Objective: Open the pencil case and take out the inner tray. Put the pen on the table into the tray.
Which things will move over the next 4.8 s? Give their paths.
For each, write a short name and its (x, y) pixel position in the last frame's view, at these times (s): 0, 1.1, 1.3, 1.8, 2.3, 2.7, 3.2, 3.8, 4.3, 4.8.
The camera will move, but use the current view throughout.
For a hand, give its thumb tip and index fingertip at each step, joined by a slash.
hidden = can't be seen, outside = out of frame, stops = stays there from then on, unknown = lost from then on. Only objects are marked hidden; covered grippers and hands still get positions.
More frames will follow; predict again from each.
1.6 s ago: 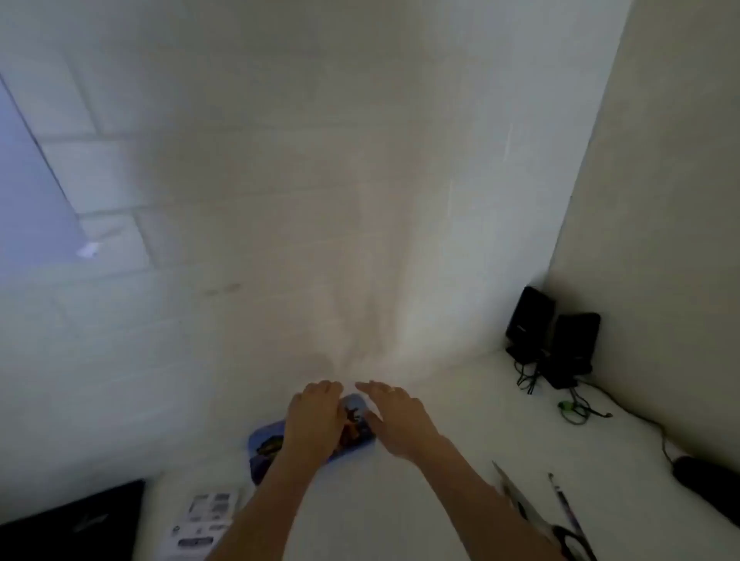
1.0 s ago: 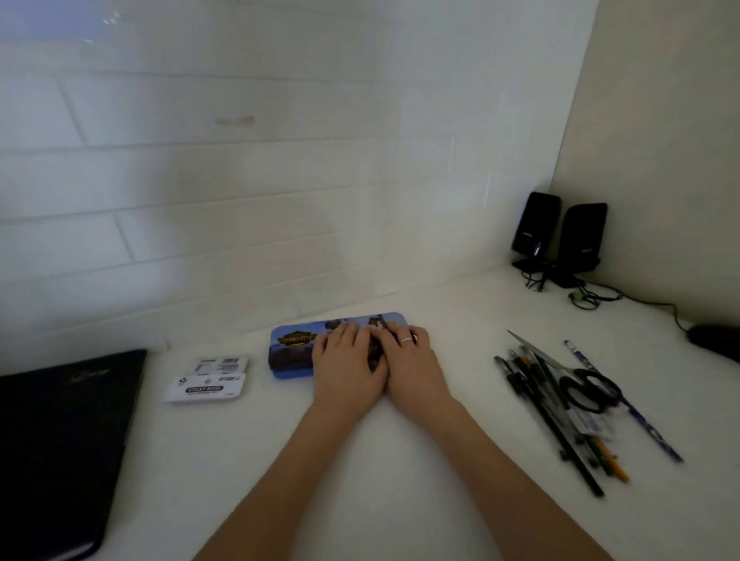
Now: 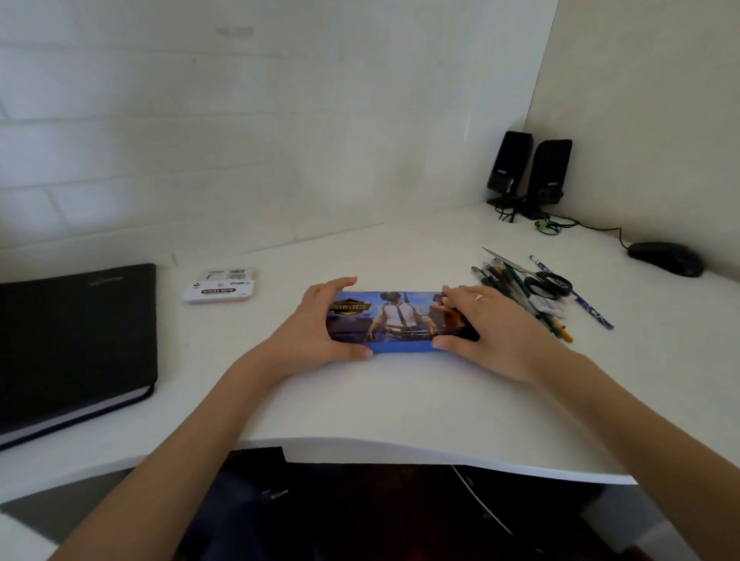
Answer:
blue tin pencil case: (400, 320) (401, 297) (404, 293) (387, 284) (379, 271) (366, 259) (367, 257) (376, 256) stops
blue inner tray: hidden (402, 313) (402, 313) (395, 299) (380, 280) (385, 262) (380, 312) (401, 311) (401, 312) (416, 324)
left hand: (371, 358)/(361, 280) (367, 333)/(323, 245) (378, 353)/(350, 258) (377, 329)/(354, 272) (361, 301)/(340, 245) (339, 277)/(310, 243) (327, 274)/(315, 279) (354, 286)/(349, 287) (341, 293)/(349, 291) (356, 298)/(365, 296)
right hand: (428, 341)/(439, 289) (445, 239)/(454, 238) (464, 249)/(461, 250) (424, 273)/(418, 266) (403, 294)/(392, 290) (410, 289)/(408, 282) (401, 332)/(402, 328) (522, 271)/(518, 267) (523, 285)/(523, 279) (478, 263)/(474, 260)

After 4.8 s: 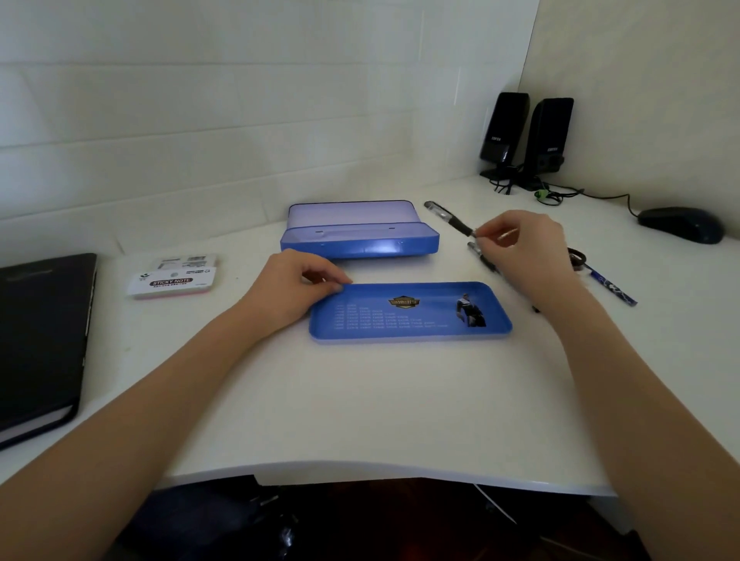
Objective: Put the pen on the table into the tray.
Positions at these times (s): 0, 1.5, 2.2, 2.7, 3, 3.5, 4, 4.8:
clear pen with black grip: (468, 230) (382, 291) stops
clear pen with black grip: hidden hidden (410, 276) (386, 297) stops
clear pen with black grip: hidden hidden hidden hidden (506, 271) (432, 273) (384, 308) (387, 307)
left hand: (338, 284)/(349, 282) (356, 284)/(362, 280) (333, 261)/(349, 261) (362, 303)/(366, 282) (358, 296)/(365, 281) (356, 294)/(363, 278) (368, 308)/(372, 284) (359, 311)/(371, 285)
right hand: (479, 236)/(475, 233) (486, 279)/(510, 281) (420, 281)/(425, 281) (456, 247)/(467, 245) (509, 270)/(514, 260) (427, 278)/(426, 271) (382, 307)/(392, 300) (520, 267)/(511, 256)

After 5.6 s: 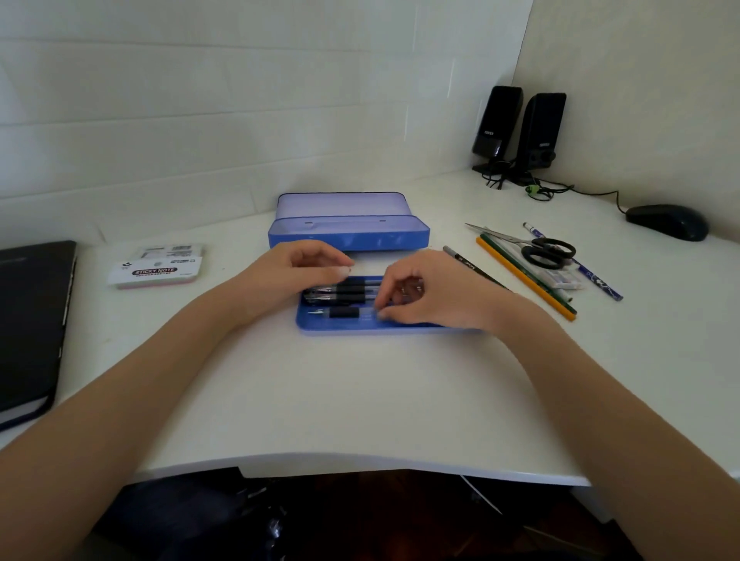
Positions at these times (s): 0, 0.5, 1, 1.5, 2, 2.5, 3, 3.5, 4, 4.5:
green pencil: (528, 274) (521, 264) (486, 267) (445, 244) (386, 312) (389, 317) (390, 319) (381, 319) stops
yellow pencil: (525, 279) (525, 279) (486, 273) (486, 286) (486, 286) (483, 283) (486, 274) (401, 303) (383, 321) (392, 325)
left hand: (350, 274)/(355, 264) (352, 308)/(363, 276) (353, 309)/(361, 277) (351, 286)/(359, 273) (354, 305)/(366, 278) (354, 304)/(367, 279) (354, 307)/(368, 281) (342, 305)/(366, 283) (347, 295)/(365, 279) (343, 280)/(364, 281)
right hand: (377, 314)/(377, 310) (519, 268)/(517, 256) (473, 269)/(483, 263) (434, 245)/(438, 241) (362, 329)/(367, 311) (466, 268)/(475, 267) (489, 271)/(486, 263) (390, 305)/(391, 303) (370, 324)/(382, 322) (376, 326)/(394, 318)

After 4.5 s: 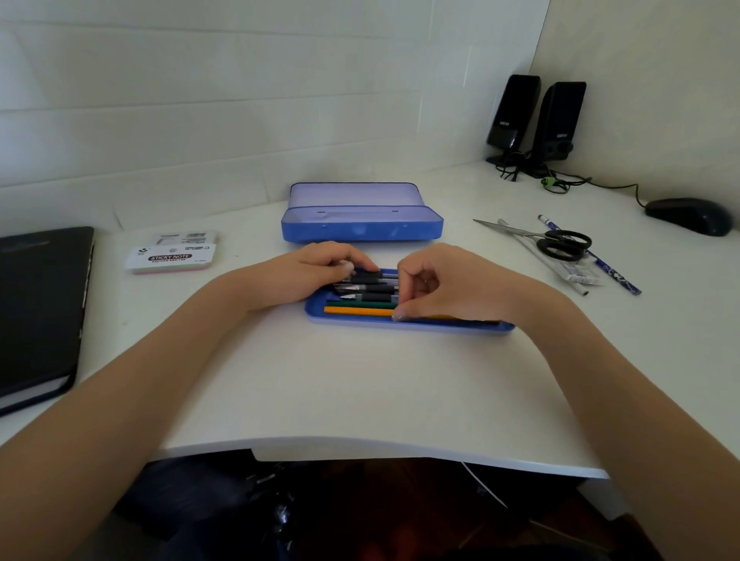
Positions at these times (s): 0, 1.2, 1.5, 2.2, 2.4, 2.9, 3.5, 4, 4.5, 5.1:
black pencil with silver end: hidden (487, 271) (491, 271) (405, 307) (399, 317) stops
blue patterned pencil: (590, 254) (590, 254) (590, 254) (590, 254) (590, 254) (590, 254) (584, 248) (542, 202) (393, 316) (397, 323)
left hand: (355, 269)/(377, 271) (367, 315)/(384, 271) (371, 314)/(385, 270) (363, 280)/(378, 270) (365, 282)/(379, 270) (369, 292)/(383, 272) (366, 312)/(383, 269) (366, 294)/(381, 270) (345, 245)/(360, 261) (362, 298)/(380, 271)
right hand: (388, 315)/(407, 308) (485, 267)/(476, 265) (481, 265)/(481, 262) (369, 301)/(370, 298) (379, 282)/(381, 281) (601, 226)/(595, 209) (585, 262)/(589, 258) (549, 217)/(542, 213) (428, 318)/(433, 316) (415, 321)/(418, 319)

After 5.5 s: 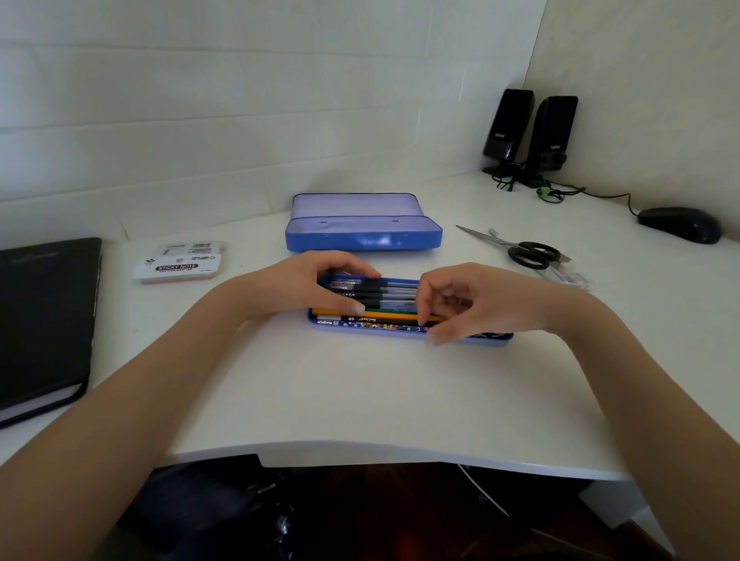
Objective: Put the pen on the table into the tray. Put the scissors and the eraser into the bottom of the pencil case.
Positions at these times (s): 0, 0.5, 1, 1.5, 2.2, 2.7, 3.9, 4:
blue tin pencil case: (362, 223) (365, 224) (348, 213) (355, 189) (392, 254) (393, 276) (403, 279) (403, 280)
blue inner tray: (410, 309) (398, 284) (386, 267) (386, 241) hidden hidden hidden hidden
blue patterned pencil: (402, 329) (397, 286) (397, 286) (397, 286) hidden hidden hidden hidden
black-handled scissors: (515, 248) (515, 248) (515, 248) (515, 248) (511, 242) (509, 240) (440, 220) (421, 246)
left hand: (365, 307)/(381, 277) (314, 247)/(319, 227) (300, 235)/(307, 234) (307, 223)/(311, 223) (316, 213)/(281, 182) (307, 250)/(310, 206) (315, 255)/(313, 217) (314, 254)/(314, 217)
right hand: (419, 342)/(423, 325) (409, 302)/(428, 300) (409, 279)/(421, 281) (448, 225)/(440, 224) (461, 241)/(450, 218) (510, 229)/(507, 220) (456, 224)/(459, 231) (442, 247)/(445, 254)

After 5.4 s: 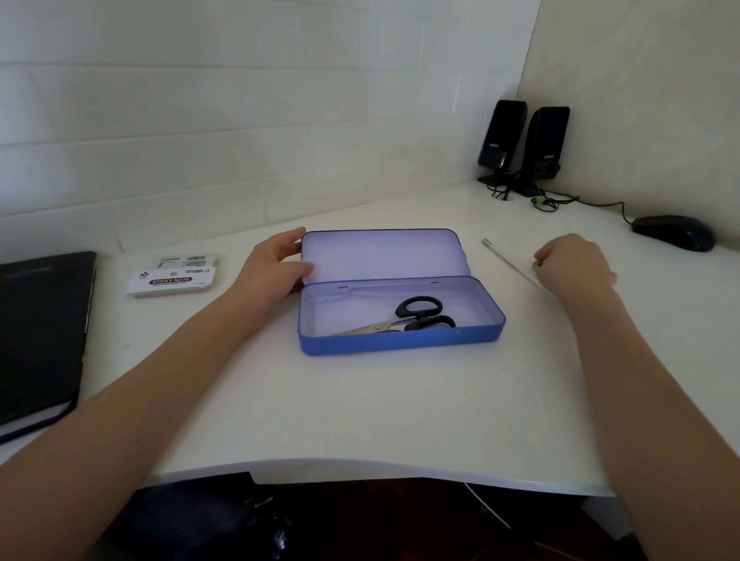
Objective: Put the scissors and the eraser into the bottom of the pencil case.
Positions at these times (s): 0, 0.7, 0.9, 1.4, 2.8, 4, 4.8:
small brown eraser: hidden (482, 314) (483, 315) (483, 315) (483, 315) (486, 315) (441, 255)
white eraser in printed wrapper: hidden hidden hidden (569, 297) (449, 294) (481, 263) (477, 316)
left hand: (308, 267)/(307, 228) (307, 268)/(309, 230) (307, 267)/(309, 229) (307, 267)/(307, 230) (308, 268)/(308, 230) (468, 321)/(482, 306) (471, 258)/(459, 250)
right hand: (543, 264)/(540, 253) (456, 304)/(467, 306) (459, 299)/(461, 297) (541, 303)/(548, 286) (433, 298)/(429, 288) (471, 233)/(464, 225) (486, 307)/(480, 307)

